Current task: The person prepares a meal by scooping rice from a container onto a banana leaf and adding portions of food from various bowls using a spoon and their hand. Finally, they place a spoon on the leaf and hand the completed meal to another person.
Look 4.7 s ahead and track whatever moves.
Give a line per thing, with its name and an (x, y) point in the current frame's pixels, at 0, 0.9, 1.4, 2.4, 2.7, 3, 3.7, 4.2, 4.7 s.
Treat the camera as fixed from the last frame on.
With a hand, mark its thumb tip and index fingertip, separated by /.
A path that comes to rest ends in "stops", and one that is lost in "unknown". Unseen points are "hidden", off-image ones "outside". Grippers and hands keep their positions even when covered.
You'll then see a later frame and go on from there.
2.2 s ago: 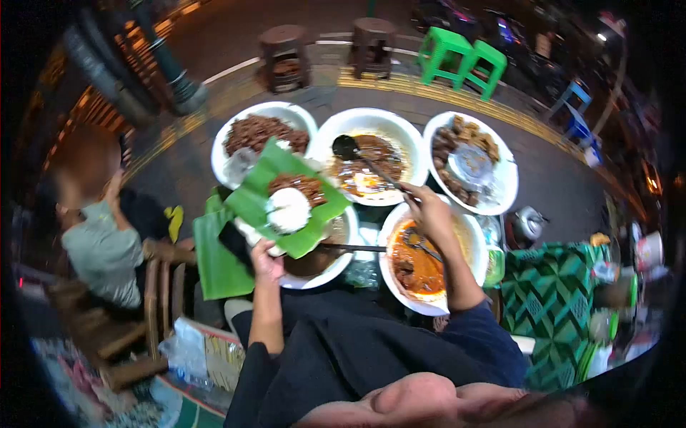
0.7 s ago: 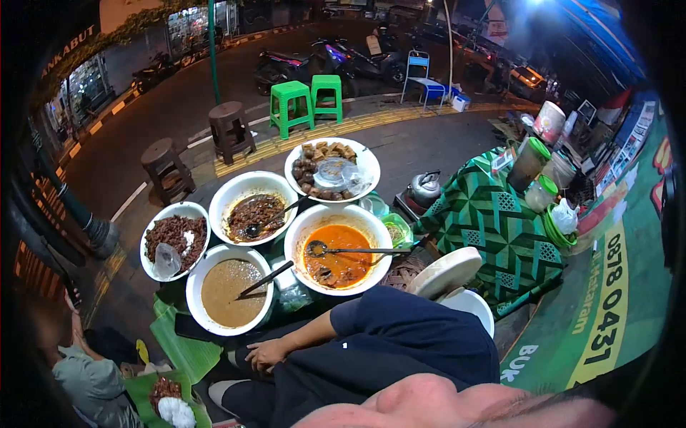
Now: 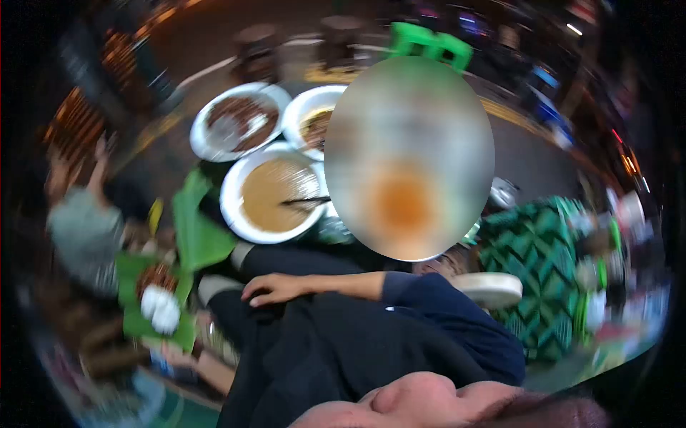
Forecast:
banana-leaf-lined plate with rice: (156, 300) (139, 315) (147, 299) (141, 372) (137, 374) (138, 361) (143, 340) stops
left hand: (162, 335)/(158, 321) (143, 350)/(138, 341) (149, 330)/(145, 327) (155, 410)/(143, 395) (153, 414)/(141, 398) (159, 408)/(146, 389) (151, 375)/(147, 361) (145, 383)/(140, 368) (145, 384)/(137, 365)
right hand: (258, 304)/(248, 298) (245, 309)/(232, 303) (260, 306)/(247, 298) (274, 319)/(255, 315) (275, 319)/(257, 315) (272, 313)/(260, 307) (276, 315)/(263, 311) (272, 314)/(260, 312) (269, 311)/(257, 310)

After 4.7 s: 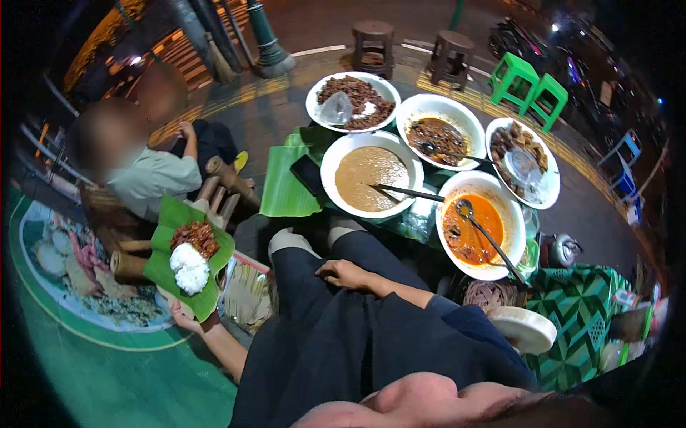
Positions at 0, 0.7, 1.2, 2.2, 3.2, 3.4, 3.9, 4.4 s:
banana-leaf-lined plate with rice: (190, 257) (219, 242) (226, 218) (271, 178) (305, 152) (310, 156) (308, 154) (316, 158)
blue plastic rice scoop: hidden hidden hidden (482, 359) (480, 378) (469, 390) (461, 381) (462, 373)
left hand: (176, 295)/(177, 276) (195, 284)/(197, 267) (203, 255)/(208, 240) (241, 203)/(248, 195) (268, 183)/(275, 176) (275, 184)/(287, 179) (273, 183)/(282, 176) (280, 186)/(288, 179)
right hand: (329, 276)/(318, 271) (331, 275)/(321, 270) (333, 249)/(326, 244) (503, 327)/(502, 319) (486, 384)/(484, 385) (477, 397)/(474, 400) (466, 384)/(468, 386) (472, 382)/(471, 373)

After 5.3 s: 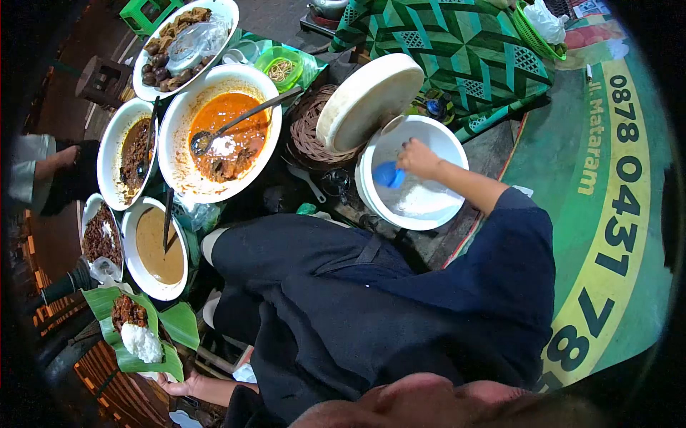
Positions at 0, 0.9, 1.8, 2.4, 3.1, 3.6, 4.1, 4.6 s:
blue plastic rice scoop: (391, 173) (403, 194) (399, 173) (417, 183) (403, 170) (412, 155) (406, 165) (413, 160)
right hand: (406, 165)/(407, 166) (414, 182)/(415, 183) (414, 169)/(413, 169) (405, 165)/(407, 163) (418, 167)/(418, 165) (423, 161)/(426, 151) (421, 162)/(421, 156) (421, 164)/(424, 158)

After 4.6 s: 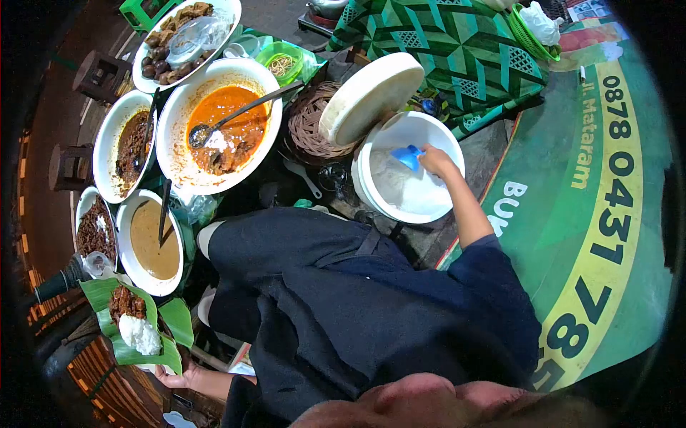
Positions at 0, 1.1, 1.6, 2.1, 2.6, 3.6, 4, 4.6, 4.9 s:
banana-leaf-lined plate with rice: (133, 323) (134, 321) (138, 321) (148, 344) (141, 333) (146, 311) (146, 299) (147, 292) (152, 284)
long dark ladle for orange curry: (244, 109) (244, 109) (244, 109) (244, 109) (244, 109) (237, 111) (245, 121) (272, 105) (264, 123)
blue plastic rice scoop: (409, 156) (384, 173) (400, 174) (400, 174) (400, 174) hidden hidden hidden hidden
round white rice container lid: (371, 98) (371, 98) (371, 98) (365, 88) (414, 132) (375, 176) stops
left hand: (154, 359)/(151, 346) (155, 360)/(151, 344) (155, 361)/(149, 346) (169, 379)/(160, 366) (163, 373)/(155, 361) (160, 358)/(151, 344) (157, 346)/(148, 331) (156, 338)/(148, 322) (158, 334)/(149, 319)
right hand: (418, 159)/(420, 154) (395, 169)/(397, 162) (399, 147)/(413, 131) (374, 116)/(387, 95) (430, 126)/(442, 108) (235, 113)/(238, 106) (243, 122)/(241, 118) (253, 113)/(252, 112) (245, 123)/(253, 120)

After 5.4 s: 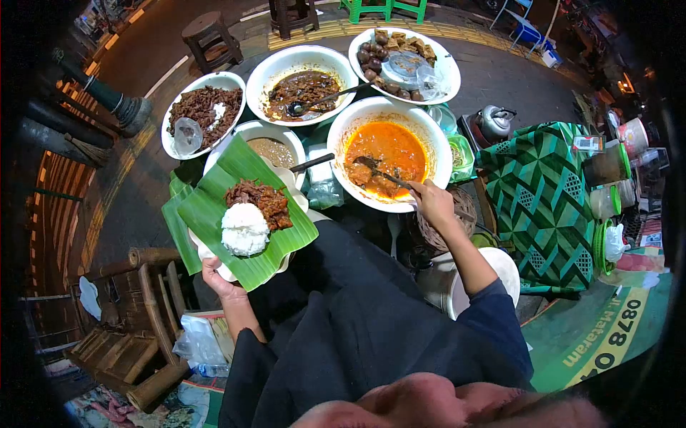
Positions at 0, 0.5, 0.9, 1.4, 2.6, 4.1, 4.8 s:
banana-leaf-lined plate with rice: (248, 214) (244, 219) (245, 218) (244, 217) (323, 194) (260, 208) (268, 208)
long dark ladle for orange curry: (405, 185) (424, 189) (433, 181) (431, 184) (412, 145) (439, 187) (421, 195)
left hand: (213, 255)/(215, 234) (210, 260)/(211, 239) (210, 261)/(210, 239) (209, 260)/(210, 238) (280, 216)/(289, 205) (224, 242)/(231, 225) (229, 246)/(233, 225)
right hand: (413, 192)/(415, 185) (428, 195)/(428, 189) (443, 188)/(438, 179) (436, 188)/(434, 181) (448, 164)/(444, 150) (451, 191)/(448, 187) (437, 202)/(434, 193)

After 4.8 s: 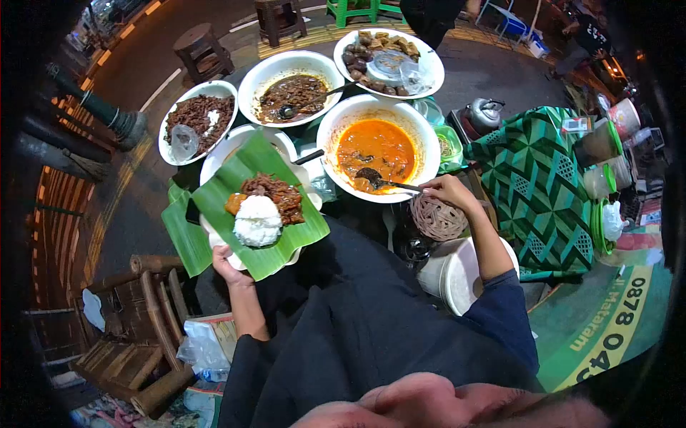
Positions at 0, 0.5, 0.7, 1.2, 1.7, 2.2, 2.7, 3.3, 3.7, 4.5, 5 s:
banana-leaf-lined plate with rice: (260, 205) (312, 194) (326, 185) (325, 183) (293, 181) (305, 169) (316, 159) (300, 172) (305, 172) (270, 196) (175, 276)
long dark ladle for orange curry: (412, 187) (404, 140) (379, 151) (364, 163) (407, 142) (404, 133) (368, 141) (405, 142) (406, 142) (401, 159) (395, 186)
left hand: (223, 243)/(227, 223) (272, 217)/(279, 202) (284, 202)/(294, 189) (282, 204)/(291, 191) (256, 210)/(261, 194) (269, 192)/(275, 178) (278, 179)/(287, 166) (264, 197)/(269, 181) (269, 195)/(274, 179) (231, 228)/(235, 213) (166, 316)/(167, 300)
right hand: (427, 190)/(423, 183) (438, 149)/(434, 140) (403, 157)/(396, 144) (400, 173)/(391, 157) (416, 149)/(419, 144) (418, 137)/(416, 133) (393, 155)/(389, 140) (415, 149)/(416, 144) (423, 147)/(421, 143) (415, 171)/(417, 161) (347, 182)/(351, 176)

